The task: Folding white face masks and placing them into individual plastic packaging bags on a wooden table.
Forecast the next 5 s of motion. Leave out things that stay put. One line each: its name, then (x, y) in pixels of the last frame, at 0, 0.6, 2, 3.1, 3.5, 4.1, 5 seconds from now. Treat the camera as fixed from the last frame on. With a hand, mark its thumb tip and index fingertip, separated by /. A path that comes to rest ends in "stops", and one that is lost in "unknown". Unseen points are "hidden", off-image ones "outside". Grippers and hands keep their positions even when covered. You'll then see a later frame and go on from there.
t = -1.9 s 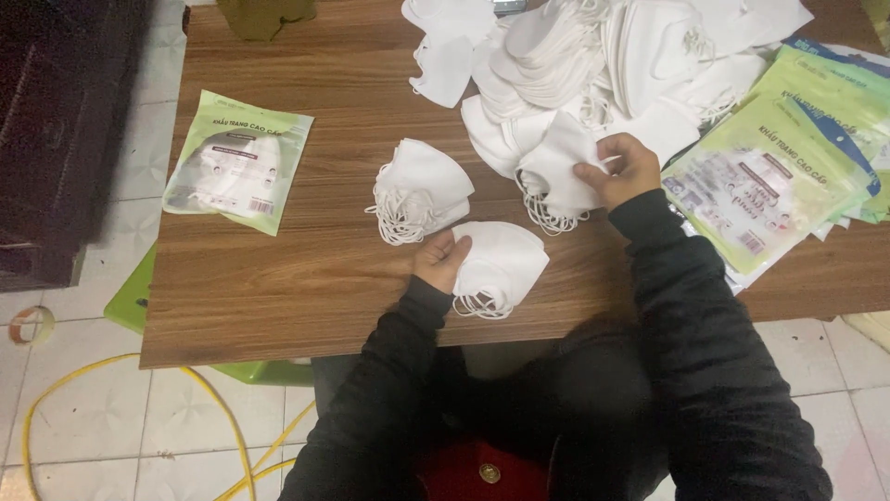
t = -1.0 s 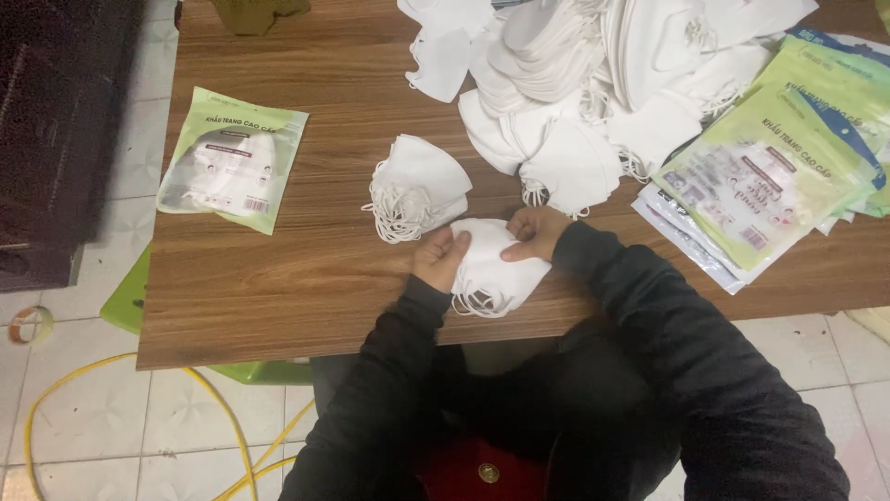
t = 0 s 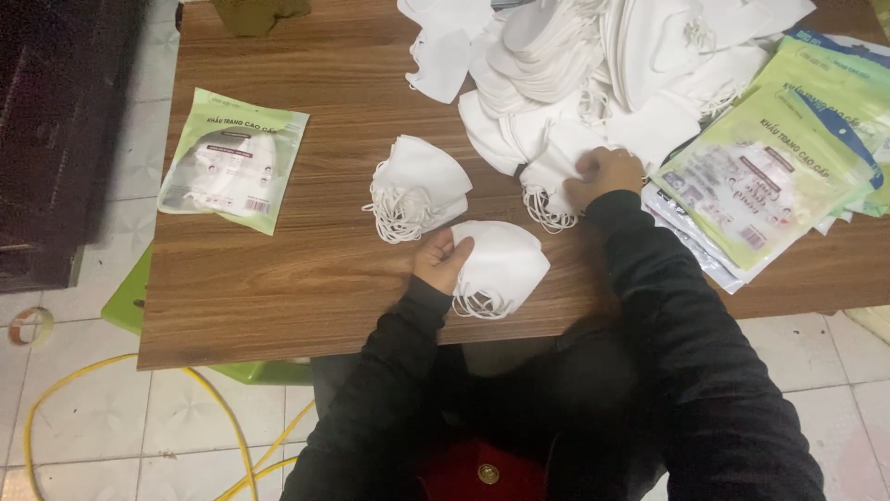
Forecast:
white face mask: (559, 167) (504, 245) (508, 262) hidden hidden hidden hidden
white face mask: hidden hidden (566, 167) (531, 218) (503, 259) (505, 258) hidden
white face mask: hidden hidden hidden hidden hidden (565, 168) (532, 224)
left hand: (474, 239)/(471, 230) (470, 235)/(470, 225) (473, 249)/(486, 243) (481, 249)/(482, 242) (473, 235)/(476, 241) (468, 243)/(470, 249) (471, 232)/(476, 240)
right hand: (570, 182)/(584, 170) (510, 243)/(510, 215) (578, 187)/(607, 152) (540, 195)/(542, 184) (509, 231)/(512, 225) (571, 183)/(604, 151) (531, 200)/(536, 189)

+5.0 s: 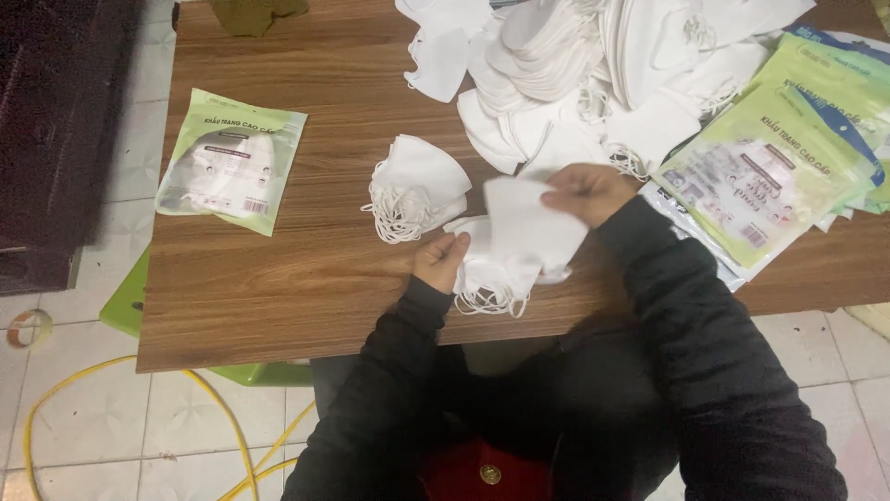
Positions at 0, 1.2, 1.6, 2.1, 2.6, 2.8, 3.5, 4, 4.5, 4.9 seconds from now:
white face mask: (531, 225) (505, 255) (507, 255) (507, 255) (506, 255) hidden hidden hidden hidden hidden
white face mask: hidden (558, 166) (557, 168) (556, 169) (565, 157) (528, 219) (506, 256) stops
right hand: (530, 201)/(535, 189) (575, 179)/(593, 157) (578, 183)/(583, 175) (573, 185)/(584, 171) (583, 154)/(602, 122) (542, 200)/(545, 175) (506, 241)/(510, 225) (575, 184)/(599, 157) (578, 181)/(600, 156) (570, 183)/(590, 161)

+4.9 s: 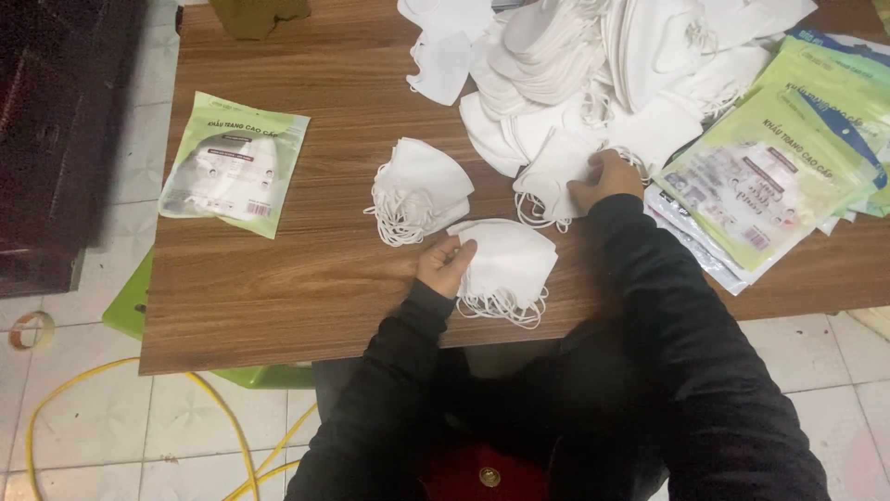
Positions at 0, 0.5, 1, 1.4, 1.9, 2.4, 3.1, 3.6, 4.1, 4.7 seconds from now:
white face mask: (556, 171) (559, 178) (508, 255) (504, 256) (509, 258) (510, 259) (508, 256) hidden hidden hidden
white face mask: hidden hidden hidden hidden (559, 170) (557, 170) (561, 161) (505, 252) stops
right hand: (572, 184)/(592, 162) (574, 158)/(580, 152) (509, 232)/(514, 226) (505, 234)/(509, 231) (576, 186)/(598, 156) (571, 183)/(598, 156) (583, 145)/(592, 134) (508, 234)/(512, 224) (556, 182)/(559, 174) (571, 184)/(596, 164)

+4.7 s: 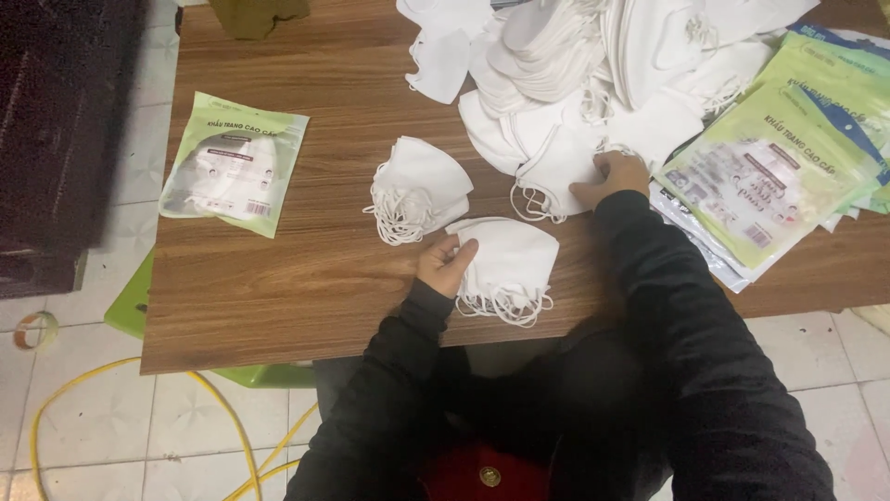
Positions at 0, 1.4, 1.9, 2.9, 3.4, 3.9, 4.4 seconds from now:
white face mask: (559, 171) (511, 255) (512, 256) hidden hidden hidden hidden
white face mask: hidden (561, 158) (554, 171) (512, 245) (508, 254) stops
right hand: (572, 184)/(597, 163) (533, 205)/(535, 197) (573, 185)/(596, 161) (522, 221)/(528, 212) (520, 236)/(525, 229) (558, 180)/(563, 170) (577, 173)/(577, 172)

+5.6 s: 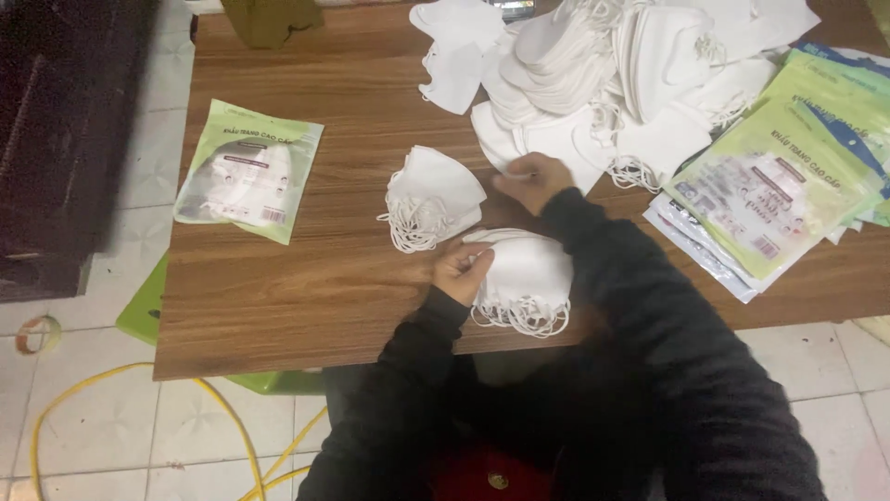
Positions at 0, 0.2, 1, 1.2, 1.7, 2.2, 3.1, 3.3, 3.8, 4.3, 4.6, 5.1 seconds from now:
stack of white face masks: (526, 278) (509, 288) (528, 279) (533, 281) (523, 264) (478, 184) (478, 184) (478, 184) (478, 184) (478, 184) (468, 196) (487, 219)
stack of white face masks: (432, 196) (430, 198) (597, 165) (602, 167) (604, 124) stops
white face mask: (530, 270) (511, 279) (532, 270) (533, 271) (524, 253) hidden hidden hidden hidden hidden hidden hidden
white face mask: hidden hidden hidden hidden (588, 160) (509, 205) (496, 230) (494, 227) (487, 245) (444, 259) (449, 262) (449, 265)
left hand: (491, 253)/(489, 244) (491, 254)/(490, 243) (492, 255)/(493, 245) (490, 257)/(490, 247) (485, 231)/(484, 226) (469, 166)/(469, 159) (452, 211)/(462, 196) (454, 216)/(465, 203) (457, 229)/(462, 216) (411, 232)/(421, 221) (415, 234)/(426, 225) (415, 235)/(427, 227)
right hand: (496, 183)/(507, 170) (438, 192)/(471, 163) (602, 176)/(639, 137) (605, 171)/(635, 134) (614, 149)/(622, 137) (531, 188)/(533, 184) (507, 212)/(506, 202) (503, 210)/(507, 201) (492, 225)/(493, 217) (511, 193)/(515, 180) (469, 196)/(481, 153) (479, 227)/(486, 184)

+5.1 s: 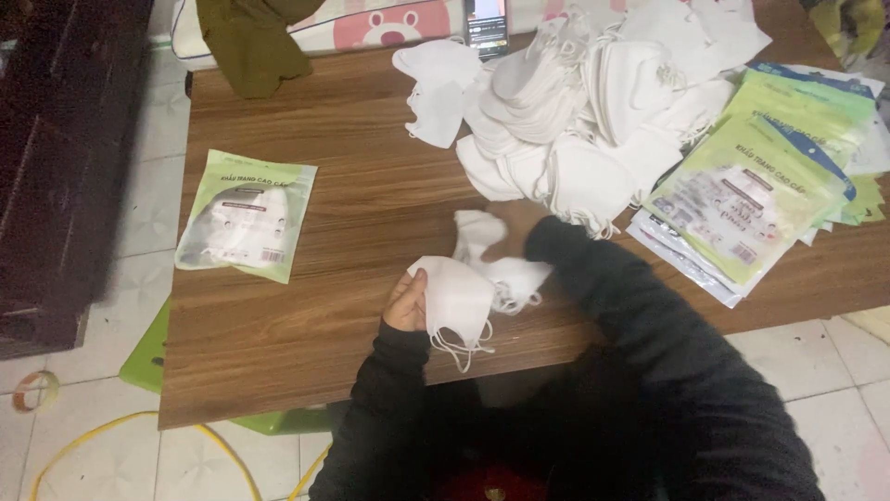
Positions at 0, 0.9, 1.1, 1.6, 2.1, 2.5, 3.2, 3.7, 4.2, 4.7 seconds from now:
stack of white face masks: (494, 253) (594, 215) (588, 220) stops
white face mask: (456, 296) (502, 282) (500, 276) (497, 275) (479, 279) (487, 284) (495, 282) (498, 281) (497, 280) (489, 287)
white face mask: hidden hidden (569, 209) (570, 209) (515, 280) (502, 282) (500, 278) (501, 277) (501, 276) hidden
white face mask: hidden hidden hidden hidden hidden hidden (566, 212) (565, 210) (555, 215) (507, 284)
left hand: (421, 269)/(432, 261) (467, 258)/(474, 255) (467, 253)/(473, 250) (464, 254)/(468, 249) (462, 254)/(467, 250) (468, 254)/(477, 252) stops
right hand: (482, 257)/(485, 214) (580, 215)/(582, 188) (588, 216)/(588, 197) (589, 202)/(589, 194) (509, 257)/(514, 242) (495, 259)/(501, 250) (583, 216)/(590, 192) (586, 214)/(589, 187) (568, 192)/(578, 184) (496, 264)/(505, 252)

